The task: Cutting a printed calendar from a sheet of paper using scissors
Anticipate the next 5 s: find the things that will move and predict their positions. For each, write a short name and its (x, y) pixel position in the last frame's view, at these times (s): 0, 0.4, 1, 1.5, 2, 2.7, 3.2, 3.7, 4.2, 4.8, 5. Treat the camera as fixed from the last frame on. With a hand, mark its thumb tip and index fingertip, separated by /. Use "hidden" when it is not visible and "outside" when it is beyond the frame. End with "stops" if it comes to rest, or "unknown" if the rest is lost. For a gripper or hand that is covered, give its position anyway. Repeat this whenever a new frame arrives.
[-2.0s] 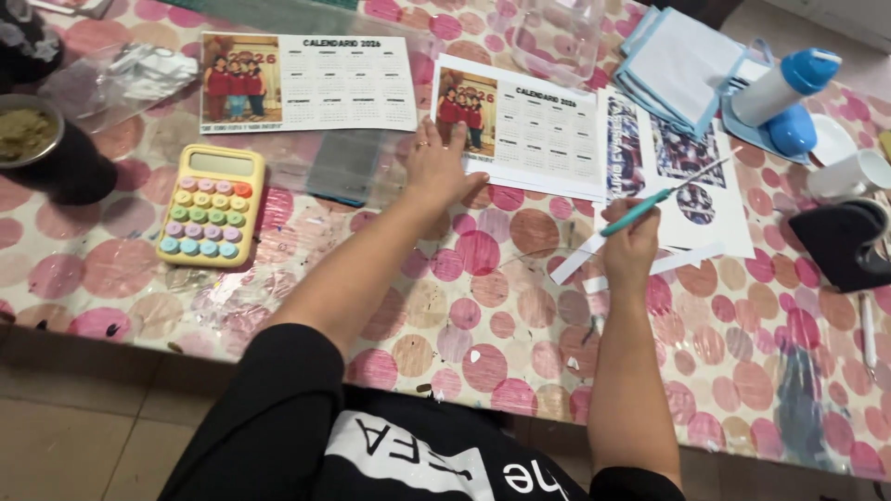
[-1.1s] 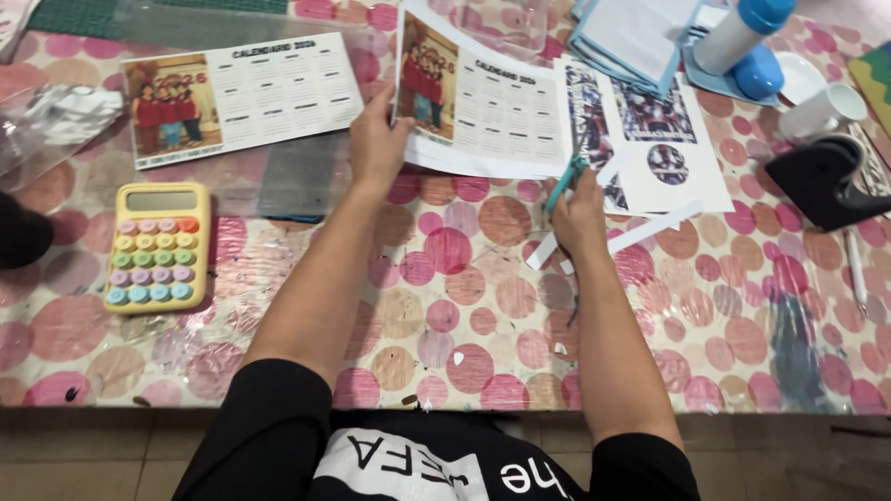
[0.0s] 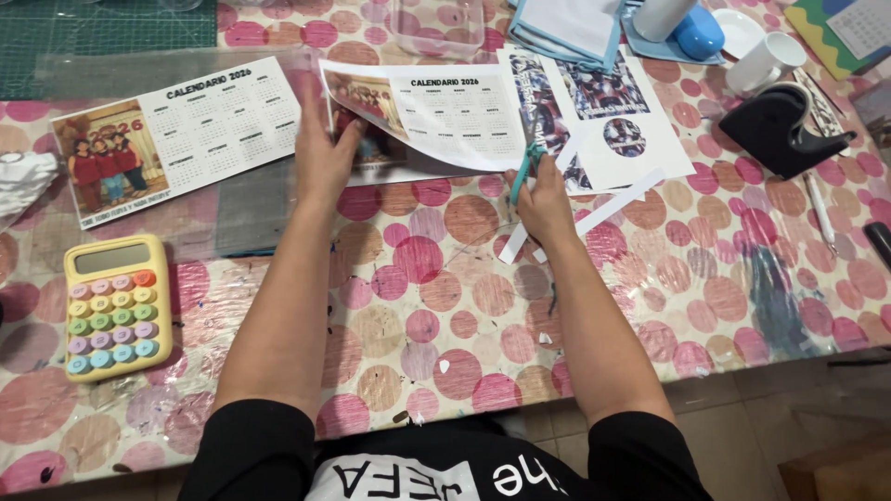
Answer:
teal-handled scissors: (532, 153) (535, 153) (557, 142) (588, 173) (475, 230) (489, 232) (484, 233) (485, 231) (502, 240) (502, 246) (516, 244)
calendar sheet with white margins: (429, 109) (437, 102) (441, 84) (334, 107) (201, 114) (234, 99) (221, 103) (221, 105) (262, 113) (262, 113) (283, 130)
left hand: (368, 126)/(317, 81) (396, 150)/(380, 126) (423, 130)/(416, 143) (431, 201)/(418, 250) (328, 197)/(335, 247) (351, 213)/(349, 257) (341, 223)/(363, 240) (339, 223)/(362, 236) (359, 231)/(384, 257) (365, 233)/(376, 268) (378, 237)/(374, 284)
right hand: (505, 175)/(530, 170) (507, 173)/(532, 168) (524, 164)/(544, 163) (516, 190)/(556, 169) (458, 276)/(442, 266) (472, 281)/(464, 280) (460, 275)/(464, 284) (455, 272)/(462, 284) (469, 268)/(473, 278) (463, 269)/(469, 285) (478, 266)/(482, 278)

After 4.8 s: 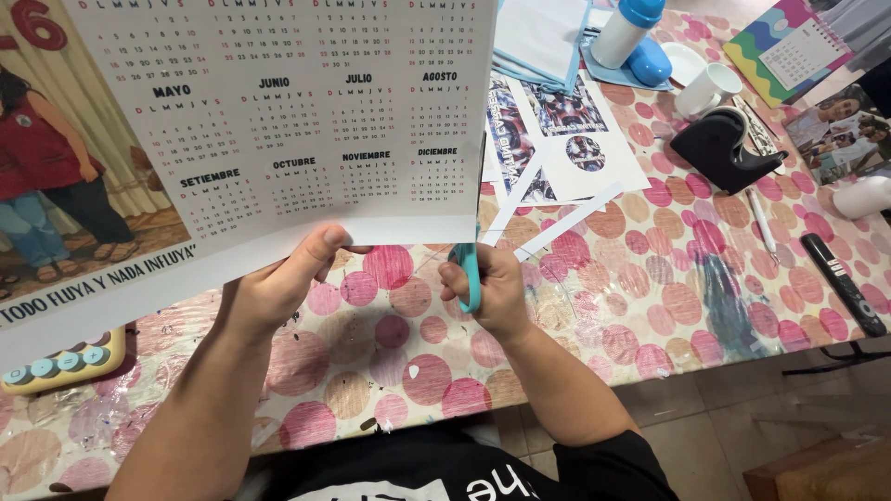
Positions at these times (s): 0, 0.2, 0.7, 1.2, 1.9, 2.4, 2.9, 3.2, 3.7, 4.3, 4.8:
teal-handled scissors: (473, 245) (486, 242) (494, 237) (507, 240) (513, 244) (528, 243) (527, 246) (526, 245) (547, 221) (543, 234) (562, 211)
calendar sheet with white margins: (237, 100) (257, 116) (270, 121) (289, 136) (297, 139) (320, 152) (327, 147) (326, 147) (345, 159) (348, 159) (360, 163)
left hand: (338, 229)/(349, 265) (350, 232)/(347, 280) (357, 244)/(368, 275) (364, 257)/(359, 295) (379, 258)/(367, 304) (391, 270)/(376, 307) (401, 265)/(380, 308) (403, 270)/(383, 311) (416, 273)/(395, 310) (418, 273)/(402, 303) (418, 273)/(406, 297)
right hand: (436, 267)/(442, 283) (450, 264)/(454, 277) (450, 266)/(455, 275) (465, 256)/(467, 259) (471, 250)/(464, 238) (494, 244)/(487, 235) (487, 238)/(483, 233) (486, 236)/(486, 234) (508, 233)/(501, 229) (509, 235)/(506, 226) (521, 229)/(519, 227)

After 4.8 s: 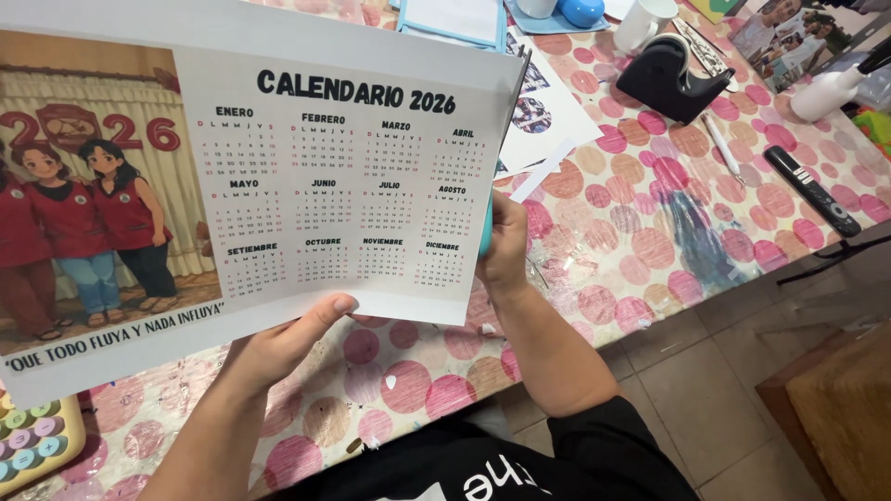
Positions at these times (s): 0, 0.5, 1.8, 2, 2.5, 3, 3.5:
teal-handled scissors: (494, 188) (500, 174) (504, 172) (504, 174) (503, 173) (552, 155) (512, 195)
calendar sheet with white margins: (259, 189) (257, 188) (264, 185) (266, 185) (264, 185) (258, 161) (283, 87)
left hand: (352, 289)/(349, 315) (350, 289)/(350, 310) (344, 291)/(355, 300) (347, 290)/(356, 298) (346, 288)/(359, 294) (288, 291)/(291, 268) (374, 311)/(378, 306)
right hand: (456, 216)/(454, 214) (461, 211)/(459, 218) (466, 210)/(460, 217) (464, 210)/(462, 218) (462, 210)/(456, 211) (469, 184)/(489, 130) (417, 208)/(467, 159)

